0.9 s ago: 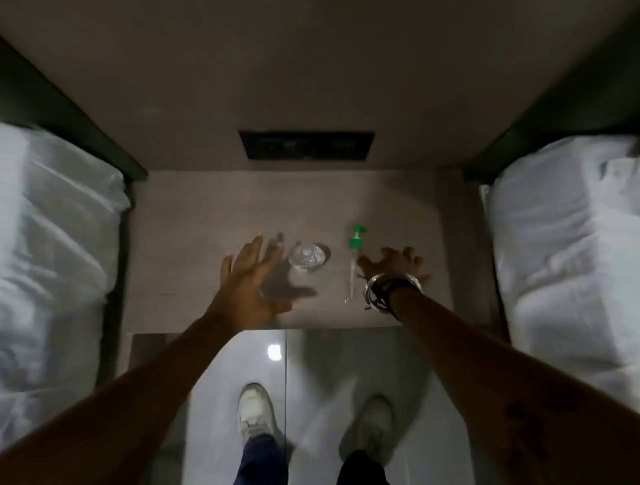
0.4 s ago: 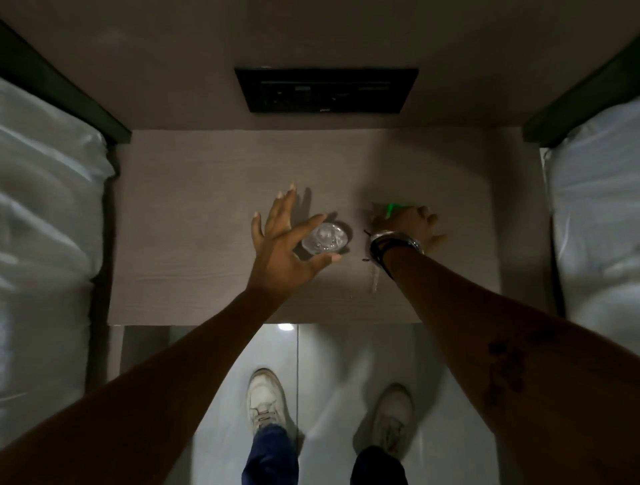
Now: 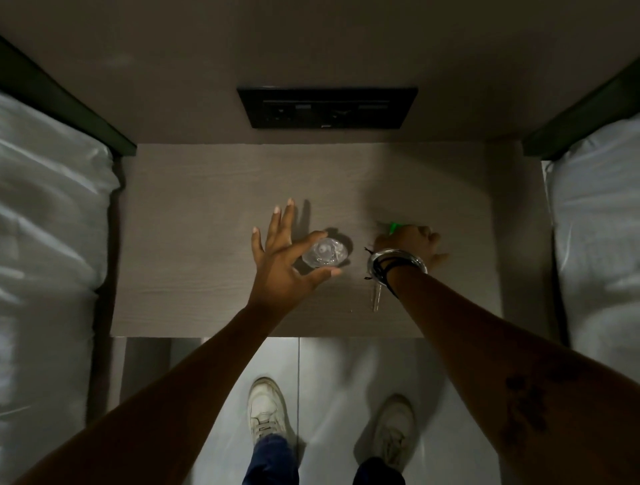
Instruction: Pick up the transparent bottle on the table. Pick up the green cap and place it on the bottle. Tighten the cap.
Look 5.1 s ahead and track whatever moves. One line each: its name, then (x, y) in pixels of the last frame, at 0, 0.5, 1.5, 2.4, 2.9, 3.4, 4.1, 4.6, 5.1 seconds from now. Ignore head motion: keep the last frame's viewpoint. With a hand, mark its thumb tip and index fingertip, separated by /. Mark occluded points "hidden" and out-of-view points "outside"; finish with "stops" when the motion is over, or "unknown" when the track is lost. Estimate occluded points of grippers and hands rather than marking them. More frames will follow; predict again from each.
green pump cap with tube: (393, 230) (398, 217) (328, 239) (331, 242) (330, 250) (325, 246) (333, 243) stops
left hand: (338, 265)/(325, 231) (338, 266)/(327, 233) (332, 264)/(325, 236) (335, 263)/(326, 232) (333, 261)/(328, 236) (332, 262)/(327, 245) (333, 265)/(329, 234) stops
right hand: (389, 240)/(399, 244) (386, 227)/(399, 236) (317, 257)/(330, 234) (311, 263)/(327, 237) (306, 266)/(328, 243) (306, 265)/(326, 225) (299, 262)/(329, 220) (310, 267)/(325, 225) (321, 265)/(324, 229)

